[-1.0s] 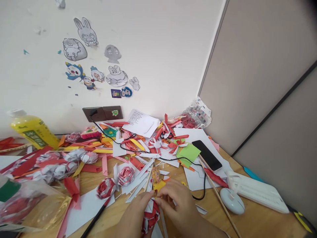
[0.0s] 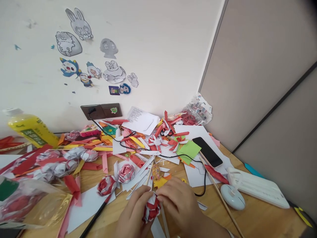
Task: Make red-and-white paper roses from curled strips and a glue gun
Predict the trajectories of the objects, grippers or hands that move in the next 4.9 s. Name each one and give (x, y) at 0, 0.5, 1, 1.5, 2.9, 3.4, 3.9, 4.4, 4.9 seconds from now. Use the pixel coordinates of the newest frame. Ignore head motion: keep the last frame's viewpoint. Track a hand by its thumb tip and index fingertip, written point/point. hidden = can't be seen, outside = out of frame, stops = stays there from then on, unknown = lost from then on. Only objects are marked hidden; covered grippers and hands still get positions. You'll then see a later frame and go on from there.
red-and-white paper rose: (152, 208) (154, 205) (155, 208) (156, 208) hidden hidden (112, 176) (130, 158) (132, 166)
long wooden stick: (219, 194) (219, 194) (219, 194) (219, 194) (211, 175) (228, 176) hidden hidden hidden
left hand: (148, 209)/(153, 196) (143, 209)/(155, 190) stops
right hand: (160, 196)/(155, 200) (159, 202)/(157, 202) (160, 194)/(161, 200) (158, 194)/(161, 200) (212, 177)/(203, 173) (210, 159)/(202, 161) (137, 168)/(114, 160) (154, 161)/(131, 161) unknown

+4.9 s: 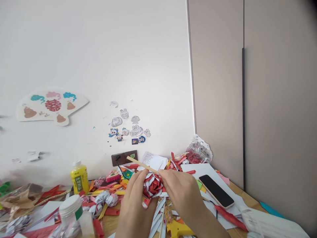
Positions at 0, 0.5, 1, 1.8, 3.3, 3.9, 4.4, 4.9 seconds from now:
long wooden stick: (159, 174) (160, 176) (169, 173) (163, 179) (163, 177) (167, 178) stops
left hand: (148, 192)/(146, 171) (148, 193)/(149, 171) (144, 193)/(150, 169) (143, 193)/(149, 174) (149, 190)/(145, 160) (152, 192)/(152, 164) (152, 192)/(149, 163) (156, 191)/(149, 163)
right hand: (165, 175)/(158, 176) (164, 176)/(157, 180) (163, 175)/(163, 183) (166, 176)/(159, 176) (164, 177)/(154, 171) (165, 174)/(158, 175) (166, 177)/(159, 177) (165, 175)/(162, 182)

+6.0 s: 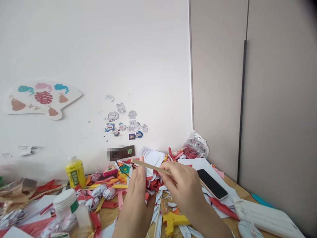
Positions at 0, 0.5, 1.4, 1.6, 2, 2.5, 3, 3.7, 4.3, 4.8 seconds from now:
red-and-white paper rose: (152, 181) (152, 181) (143, 176) (144, 175) (147, 178) (149, 178) (153, 179) (153, 182) stops
long wooden stick: (166, 173) (162, 178) (155, 169) (162, 165) (164, 169) (164, 169) (163, 169) (163, 173) (162, 170) (170, 167)
left hand: (145, 186)/(142, 157) (146, 185)/(142, 156) (152, 176)/(144, 159) (150, 176)/(139, 159) (151, 180)/(142, 167) (153, 180)/(142, 167) (154, 186)/(148, 167) (153, 187)/(148, 167) (152, 185)/(149, 168) (148, 186)/(148, 170)
right hand: (163, 167)/(159, 175) (163, 172)/(153, 169) (155, 169)/(149, 177) (162, 164)/(156, 163) (160, 169)/(156, 171) (161, 168)/(156, 173) (163, 170)/(158, 171) (161, 174)/(161, 173) (163, 169)/(160, 172) (162, 167)/(162, 175)

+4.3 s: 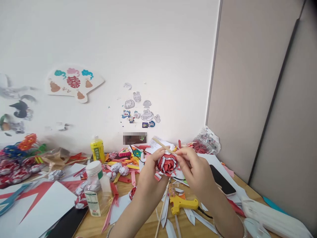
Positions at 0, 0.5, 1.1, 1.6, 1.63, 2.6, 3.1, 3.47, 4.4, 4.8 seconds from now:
red-and-white paper rose: (167, 164) (166, 164) (166, 164) (167, 164) (167, 164) (159, 160) (159, 160) (162, 165) (165, 166) (165, 167)
long wooden stick: (177, 156) (186, 155) (180, 158) (183, 155) (182, 156) (181, 162) (179, 160) (175, 155) (178, 160) (179, 159)
left hand: (166, 168)/(166, 153) (162, 168)/(165, 154) (163, 168)/(165, 153) (163, 168)/(165, 153) (163, 168)/(165, 153) (165, 165)/(158, 149) (165, 164)/(158, 145) (167, 168)/(164, 152) (166, 170)/(169, 155) (168, 170)/(169, 153)
right hand: (179, 155)/(175, 158) (178, 153)/(177, 160) (180, 155)/(173, 156) (181, 154)/(174, 153) (181, 154)/(174, 154) (179, 162)/(166, 152) (172, 160)/(162, 157) (177, 156)/(172, 156) (177, 158)/(171, 162) (179, 159)/(171, 158)

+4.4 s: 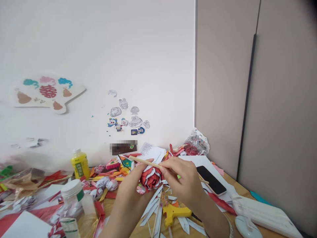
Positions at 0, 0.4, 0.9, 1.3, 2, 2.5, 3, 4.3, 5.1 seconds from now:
long wooden stick: (163, 169) (164, 168) (165, 168) (163, 168) (167, 168) (165, 168) (174, 165) (172, 170) (164, 168)
left hand: (153, 180)/(156, 164) (155, 180)/(155, 162) (154, 181)/(156, 163) (155, 182)/(156, 166) (148, 180)/(152, 162) (149, 180)/(151, 161) (146, 184)/(153, 162) (154, 178)/(148, 159) (153, 181)/(151, 154)
right hand: (162, 167)/(157, 172) (163, 168)/(156, 167) (163, 168)/(158, 169) (162, 166)/(159, 173) (162, 164)/(159, 168) (163, 165)/(155, 164) (162, 168)/(162, 173) (168, 169)/(151, 164) (160, 167)/(154, 166)

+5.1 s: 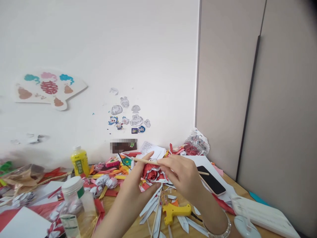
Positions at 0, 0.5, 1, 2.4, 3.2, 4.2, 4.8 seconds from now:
long wooden stick: (166, 166) (168, 169) (168, 169) (166, 171) (177, 163) (174, 165) (172, 164)
left hand: (155, 179)/(153, 153) (152, 178)/(150, 151) (154, 176)/(144, 148) (147, 177)/(142, 149) (151, 178)/(153, 160) (151, 178)/(156, 157) (151, 179)/(155, 158)
right hand: (163, 165)/(156, 164) (160, 166)/(156, 170) (160, 166)/(155, 169) (160, 164)/(158, 168) (164, 165)/(167, 170) (166, 165)/(159, 163) (164, 164)/(158, 160)

